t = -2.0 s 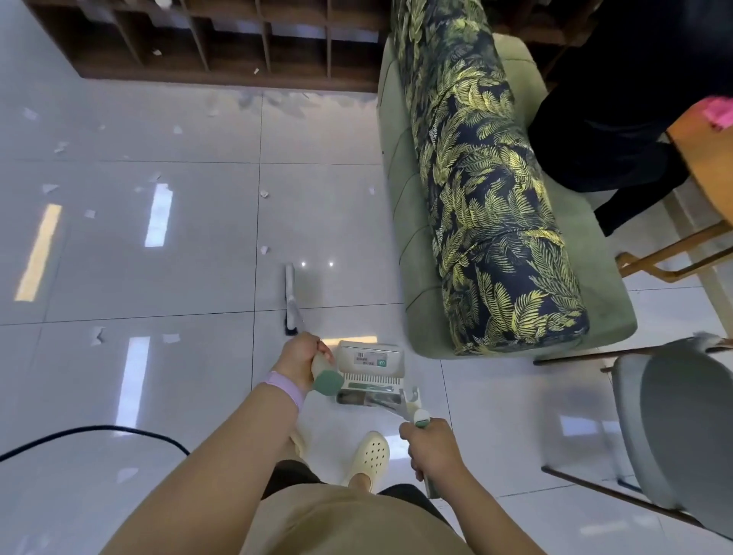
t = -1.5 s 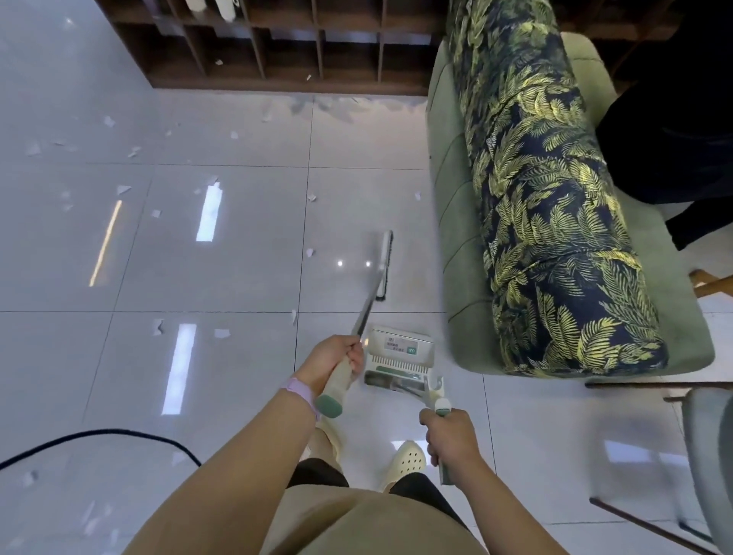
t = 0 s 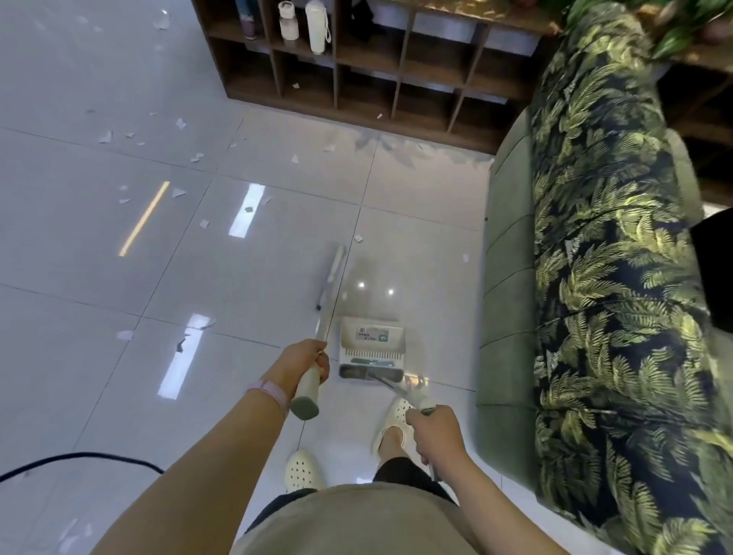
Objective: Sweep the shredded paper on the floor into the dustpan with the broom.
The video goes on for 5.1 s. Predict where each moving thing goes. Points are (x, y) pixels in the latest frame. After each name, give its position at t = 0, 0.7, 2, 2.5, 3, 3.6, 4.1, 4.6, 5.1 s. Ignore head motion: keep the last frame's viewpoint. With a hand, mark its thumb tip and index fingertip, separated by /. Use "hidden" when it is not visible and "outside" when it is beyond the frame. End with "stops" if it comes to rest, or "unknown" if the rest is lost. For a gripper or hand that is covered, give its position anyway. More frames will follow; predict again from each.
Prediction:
white and green broom: (322, 318) (381, 290) (492, 269) (511, 210) (499, 180) (405, 178) (437, 160) (402, 188) (285, 178)
white long-handled dustpan: (372, 354) (448, 324) (487, 308) (508, 251) (488, 216) (469, 209) (475, 194) (460, 215) (390, 189)
left hand: (326, 350)/(326, 353) (361, 312)/(363, 312) (483, 296)/(482, 292) (501, 231)/(498, 229) (491, 193)/(488, 194) (395, 191)/(396, 193) (445, 183)/(442, 185) (401, 203)/(397, 207) (307, 194)/(312, 196)
right hand: (413, 421)/(418, 427) (471, 363)/(473, 364) (502, 333)/(498, 336) (514, 295)/(518, 300) (495, 265)/(506, 267) (499, 226)/(504, 223) (508, 219)/(512, 220) (479, 230)/(480, 233) (425, 207)/(428, 206)

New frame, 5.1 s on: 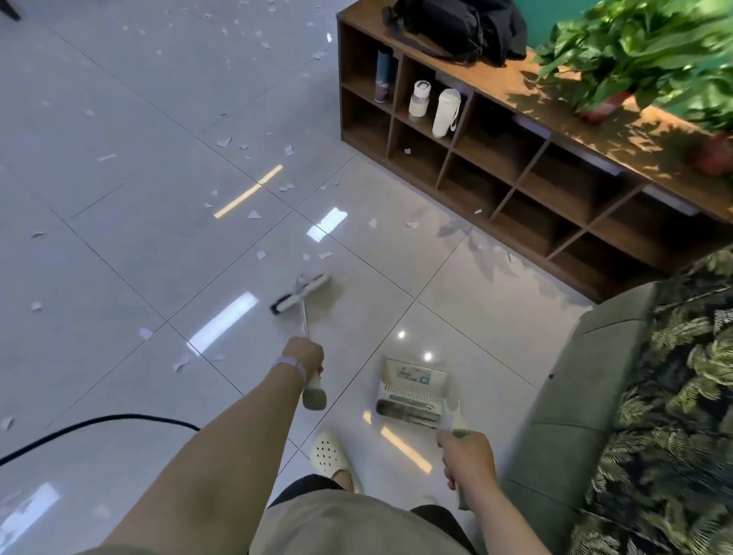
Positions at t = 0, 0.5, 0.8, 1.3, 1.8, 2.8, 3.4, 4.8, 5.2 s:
white and green broom: (305, 319) (301, 303) (402, 304) (504, 258) (503, 182) (465, 147) (556, 167) (472, 153) (479, 134)
white long-handled dustpan: (411, 394) (388, 343) (441, 325) (557, 300) (541, 246) (501, 211) (556, 225) (555, 183) (542, 195)
left hand: (318, 348)/(325, 349) (302, 340)/(303, 345) (395, 340)/(395, 345) (495, 283)/(489, 286) (489, 201)/(488, 205) (493, 168)/(499, 162) (546, 185)/(549, 180) (473, 172)/(480, 164) (472, 155)/(472, 154)
right hand: (442, 444)/(445, 450) (436, 390)/(439, 393) (492, 365)/(496, 367) (573, 353)/(585, 358) (559, 292)/(566, 293) (535, 250)/(538, 251) (570, 264)/(572, 266) (591, 218)/(591, 224) (563, 216)/(558, 221)

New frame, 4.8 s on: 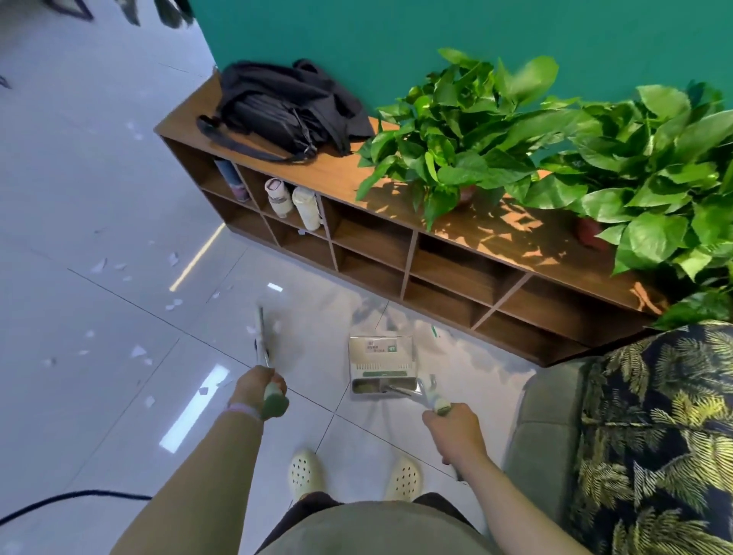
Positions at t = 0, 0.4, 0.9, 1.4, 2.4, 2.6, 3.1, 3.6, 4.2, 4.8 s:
white and green broom: (263, 352) (258, 337) (245, 326) (145, 334) (216, 239) (232, 228) (223, 223) (184, 264) (120, 293) (200, 251)
white long-handled dustpan: (383, 366) (373, 378) (295, 352) (223, 344) (217, 281) (228, 261) (253, 262) (201, 289) (167, 330) (227, 282)
left hand: (275, 373)/(272, 372) (253, 371)/(248, 374) (238, 351)/(241, 347) (139, 355)/(139, 351) (209, 260)/(219, 262) (232, 245)/(233, 245) (213, 239)/(216, 237) (175, 286)/(178, 285) (128, 317)/(127, 317) (201, 271)/(198, 269)
right hand: (430, 419)/(431, 426) (399, 413)/(398, 414) (336, 388)/(337, 394) (268, 377)/(270, 383) (271, 306)/(275, 310) (281, 295)/(286, 292) (294, 279)/(299, 283) (255, 299)/(257, 301) (224, 331)/(231, 336) (254, 288)/(257, 294)

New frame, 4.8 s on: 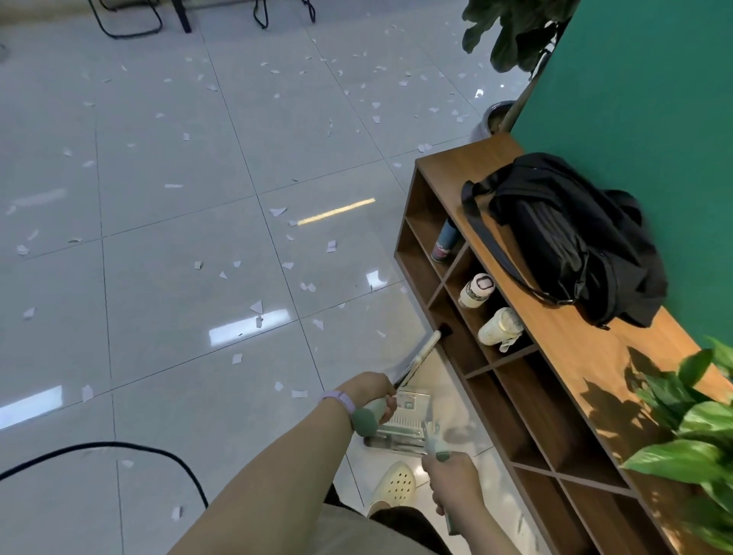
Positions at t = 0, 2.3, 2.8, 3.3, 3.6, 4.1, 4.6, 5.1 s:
white and green broom: (403, 375) (344, 230) (281, 238) (217, 246) (190, 366) (298, 399) (327, 292) (274, 289)
white long-handled dustpan: (403, 423) (369, 325) (345, 281) (329, 239) (345, 248) (365, 288) (388, 271) (375, 274)
left hand: (390, 397)/(390, 398) (340, 226)/(333, 221) unknown
right hand: (429, 462)/(428, 474) (376, 378)/(374, 385) (369, 338)/(369, 346) (387, 267)/(393, 264) (385, 254)/(384, 254) (395, 273)/(398, 277) (445, 265)/(447, 267) (429, 282)/(433, 286)

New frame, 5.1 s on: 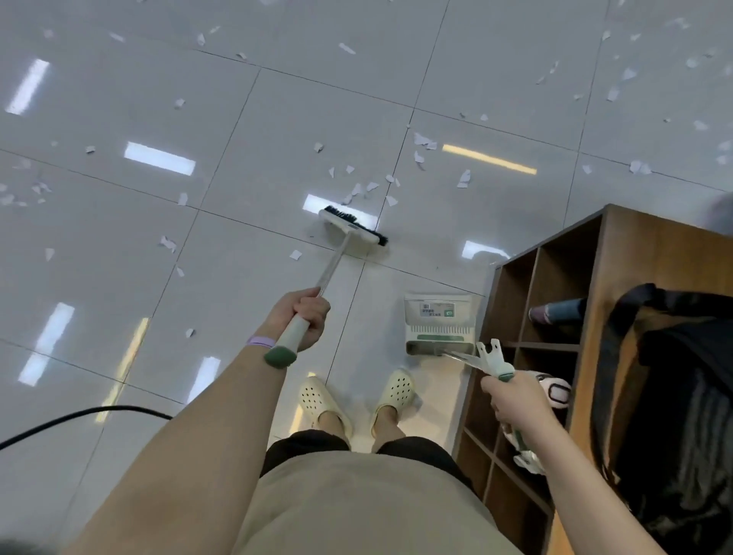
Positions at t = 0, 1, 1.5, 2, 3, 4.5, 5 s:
white and green broom: (332, 267) (90, 349) (225, 201) (236, 153) (33, 209) outside outside
white long-handled dustpan: (440, 326) (237, 285) (271, 230) (287, 228) (108, 160) outside outside
left hand: (322, 296)/(308, 304) (110, 367)/(100, 367) (255, 219)/(248, 212) (209, 175)/(208, 193) (87, 213)/(88, 207) outside outside
right hand: (487, 387)/(488, 394) (276, 309)/(279, 312) (270, 291)/(276, 297) (266, 283)/(271, 293) (175, 177)/(173, 174) outside outside

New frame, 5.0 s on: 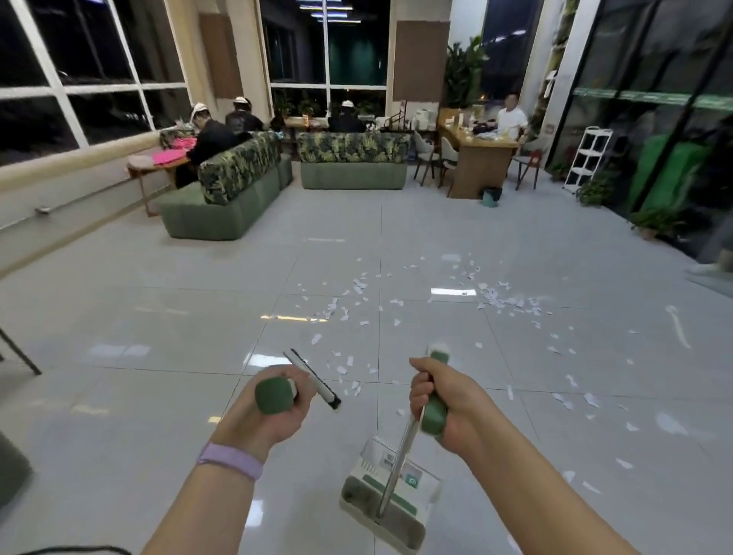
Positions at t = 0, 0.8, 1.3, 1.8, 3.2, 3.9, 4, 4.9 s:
white and green broom: (304, 374) (302, 321) (272, 313) (329, 326) (360, 290) (347, 285) (357, 288) (400, 265)
white long-handled dustpan: (389, 496) (359, 375) (335, 327) (370, 310) (445, 288) (390, 254) (394, 252) (448, 230)
left hand: (305, 374)/(296, 370) (319, 336)/(312, 330) (285, 320)/(282, 319) (343, 341)/(342, 342) (364, 301)/(362, 298) (353, 298)/(352, 298) (361, 302)/(361, 305) (399, 274)/(395, 270)
right hand: (406, 367)/(421, 373) (376, 319)/(381, 321) (357, 304)/(362, 306) (394, 309)/(400, 310) (457, 281)/(457, 282) (413, 254)/(414, 253) (419, 251)/(421, 249) (458, 229)/(456, 234)

